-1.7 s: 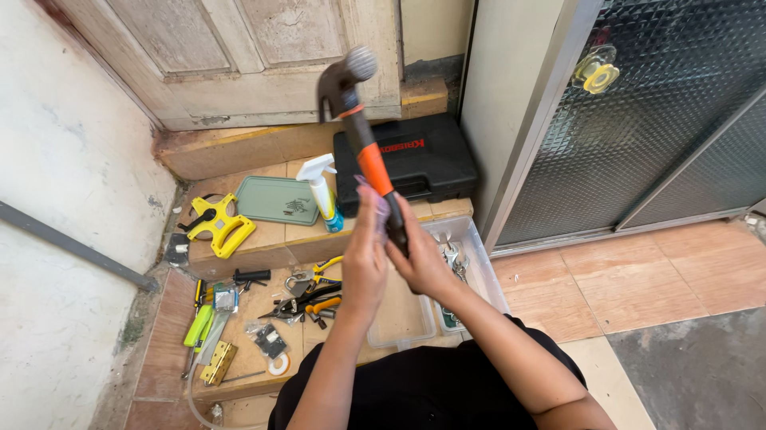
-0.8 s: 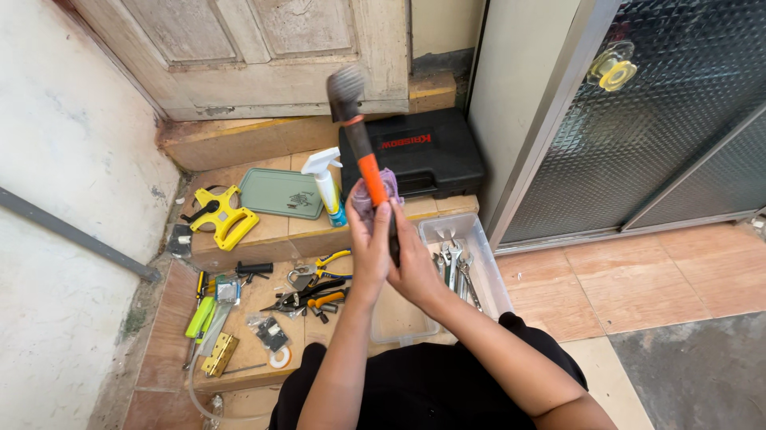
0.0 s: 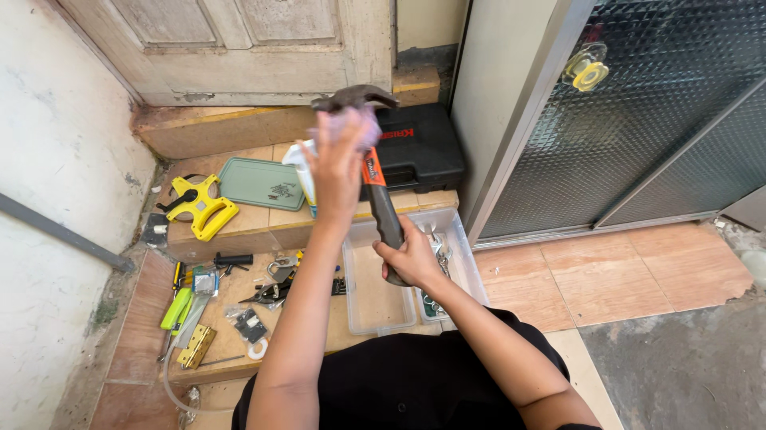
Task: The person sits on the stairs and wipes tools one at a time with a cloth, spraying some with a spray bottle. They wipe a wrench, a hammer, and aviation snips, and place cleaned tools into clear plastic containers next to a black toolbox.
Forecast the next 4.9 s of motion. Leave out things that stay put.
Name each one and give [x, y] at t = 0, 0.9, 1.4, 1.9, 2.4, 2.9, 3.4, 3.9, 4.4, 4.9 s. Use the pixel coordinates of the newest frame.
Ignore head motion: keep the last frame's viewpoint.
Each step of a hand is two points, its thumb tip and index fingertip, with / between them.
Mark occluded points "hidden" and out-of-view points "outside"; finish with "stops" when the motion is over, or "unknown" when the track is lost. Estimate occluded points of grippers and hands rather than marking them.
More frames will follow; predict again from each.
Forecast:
claw hammer with orange and black handle: [375, 176] [403, 144] [407, 140] [332, 200] [312, 189] [305, 228] [342, 180] [325, 205] [325, 223] [344, 170]
purple cloth: [351, 127] [421, 216] [388, 206] [350, 187] [346, 200] [287, 180] [305, 184] [281, 197] [291, 186] [359, 190]
left hand: [359, 154]/[358, 123] [405, 228]/[415, 203] [380, 204]/[385, 184] [316, 183]/[327, 168] [285, 193]/[331, 183] [230, 189]/[266, 159] [319, 200]/[292, 176] [286, 205]/[257, 186] [263, 185]/[275, 164] [351, 212]/[347, 185]
right hand: [377, 245]/[384, 228] [401, 218]/[411, 194] [397, 228]/[404, 196] [367, 279]/[364, 247] [357, 266]/[344, 251] [365, 311]/[350, 288] [372, 250]/[389, 222] [375, 256]/[390, 232] [369, 281]/[356, 276] [368, 249]/[380, 229]

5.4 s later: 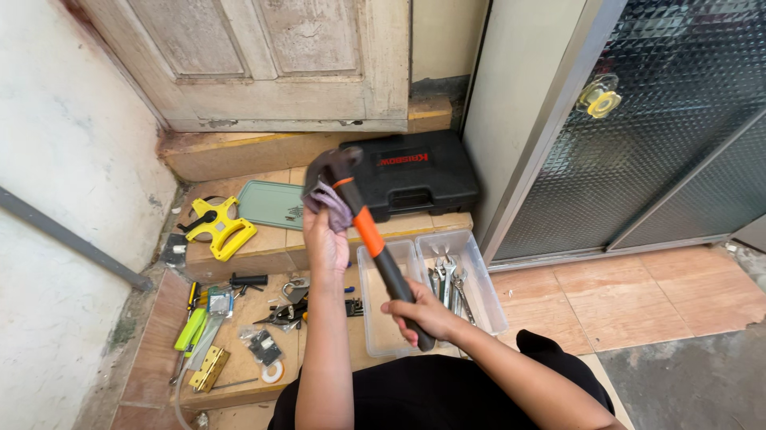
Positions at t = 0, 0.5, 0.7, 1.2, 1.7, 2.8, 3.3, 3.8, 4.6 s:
claw hammer with orange and black handle: [372, 239] [404, 187] [400, 210] [382, 231] [416, 207] [418, 299] [406, 294] [403, 303] [403, 303]
purple cloth: [329, 203] [386, 241] [292, 190] [349, 189] [365, 209] [371, 319] [376, 317] [377, 275] [321, 340]
left hand: [324, 198]/[317, 182] [369, 233]/[381, 214] [289, 214]/[273, 172] [360, 208]/[357, 177] [358, 211]/[355, 194] [360, 306]/[360, 307] [364, 305]/[367, 307] [359, 274]/[361, 259] [260, 317]/[258, 309]
right hand: [385, 305]/[389, 292] [411, 261]/[420, 235] [425, 267]/[436, 247] [409, 289]/[419, 268] [415, 274]/[421, 252] [432, 334]/[443, 333] [410, 322]/[426, 311] [375, 284]/[384, 256] [324, 332]/[322, 306]

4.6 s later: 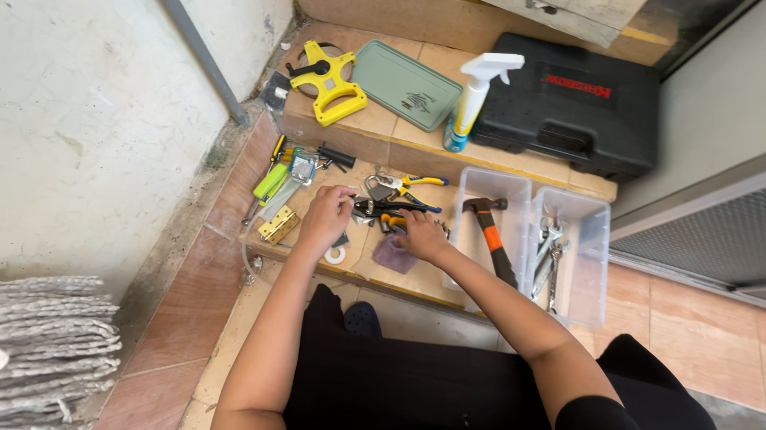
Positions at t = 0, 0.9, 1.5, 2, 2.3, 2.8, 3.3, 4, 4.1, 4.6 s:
aviation snips with orange and black handles: [381, 210] [373, 196] [453, 98] [578, 100] [628, 139] [624, 145] [609, 142] [629, 119] [628, 126] [572, 78]
left hand: [349, 203]/[348, 193] [351, 197]/[346, 187] [478, 164]/[469, 127] [569, 168]/[609, 150] [579, 180]/[596, 181] [587, 192]/[591, 196] [577, 196]/[602, 177] [570, 184]/[586, 170] [572, 177]/[568, 185] [521, 138]/[514, 154]
right hand: [397, 240]/[403, 213] [384, 207]/[391, 200] [468, 188]/[480, 143] [690, 198]/[716, 157] [637, 194]/[712, 156] [607, 176]/[675, 137] [589, 183]/[644, 135] [628, 179]/[619, 158] [631, 184]/[626, 165] [566, 166]/[579, 139]

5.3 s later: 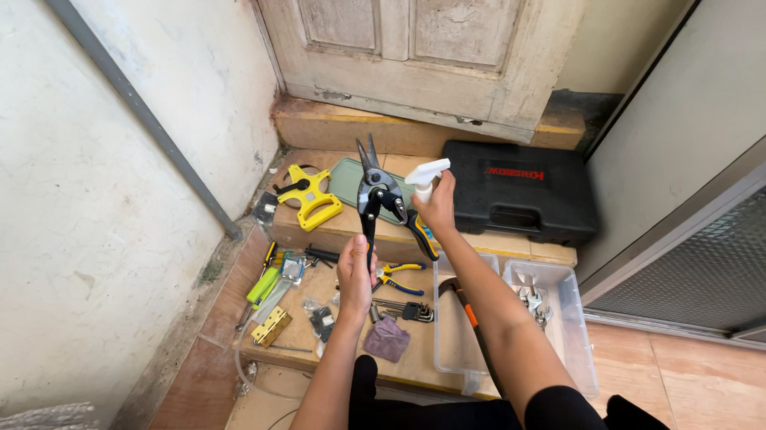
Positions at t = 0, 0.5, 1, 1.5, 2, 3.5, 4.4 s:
aviation snips with orange and black handles: [379, 197] [393, 191] [440, 198] [443, 195] [446, 201] [323, 199] [346, 239]
spray bottle with white trigger: [424, 189] [509, 214] [605, 300] [598, 313] [592, 313] [408, 190] [421, 205]
left hand: [359, 238]/[373, 249] [368, 232]/[390, 243] [408, 241]/[423, 251] [413, 247]/[424, 245] [438, 258]/[434, 248] [345, 243]/[331, 241] [343, 263]/[343, 272]
right hand: [415, 195]/[443, 166] [514, 193]/[496, 160] [565, 244]/[535, 230] [556, 257]/[526, 245] [551, 253]/[524, 234] [404, 179]/[441, 153] [375, 255]/[359, 246]

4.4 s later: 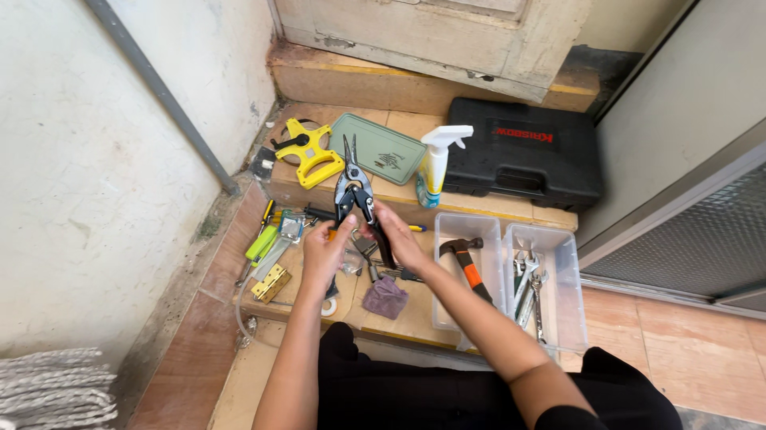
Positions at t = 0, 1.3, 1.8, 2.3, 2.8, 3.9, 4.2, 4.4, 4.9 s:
purple cloth: [385, 297] [460, 153] [471, 189] [479, 200] [477, 198] [525, 163] [472, 208] [498, 170] [460, 195]
aviation snips with orange and black handles: [356, 197] [441, 193] [442, 181] [461, 176] [439, 163] [435, 165] [432, 161] [433, 164] [424, 169]
left hand: [352, 221]/[351, 231] [421, 213]/[420, 236] [421, 203]/[429, 226] [426, 201]/[444, 224] [406, 194]/[433, 217] [452, 212]/[441, 202] [443, 211]/[427, 193] [445, 210]/[431, 195] [449, 222]/[438, 206]
right hand: [384, 215]/[368, 206] [466, 168]/[462, 155] [469, 215]/[467, 186] [484, 199]/[483, 179] [490, 200]/[491, 181] [540, 168]/[548, 150] [454, 227]/[450, 207] [490, 182]/[492, 157] [455, 192]/[446, 165]

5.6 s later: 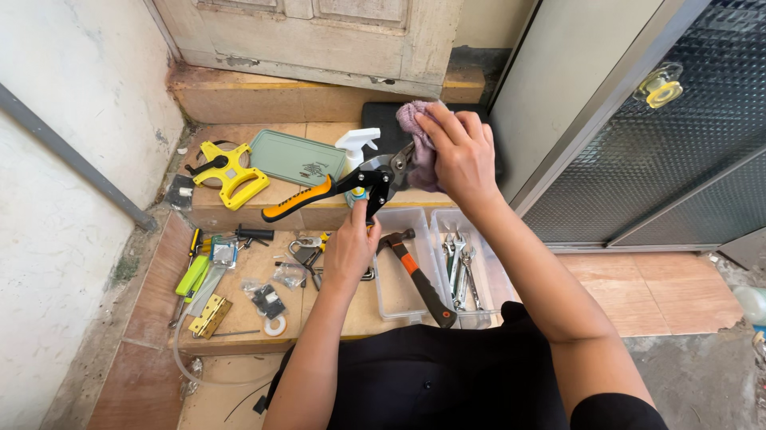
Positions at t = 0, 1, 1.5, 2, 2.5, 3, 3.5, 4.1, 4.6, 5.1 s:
purple cloth: [419, 143] [458, 265] [381, 251] [339, 287] stops
aviation snips with orange and black handles: [369, 179] [388, 185] [315, 159] [344, 166] [369, 160] [374, 157] [366, 169] [354, 180] [397, 179] [400, 166]
left hand: [374, 218]/[364, 206] [373, 218]/[386, 226] [329, 209]/[329, 215] [355, 220]/[349, 207] [385, 229]/[406, 190] [392, 226]/[415, 182] [384, 209]/[397, 190] [394, 209]/[384, 199] [405, 258]/[416, 182] [363, 188]/[385, 217]
right hand: [432, 145]/[422, 116] [406, 225]/[402, 212] [396, 205]/[381, 201] [388, 204]/[389, 186] [422, 245]/[443, 181] [420, 233]/[442, 181] [425, 224]/[418, 204] [427, 248]/[424, 190] [380, 280]/[430, 208] [458, 197]/[446, 223]

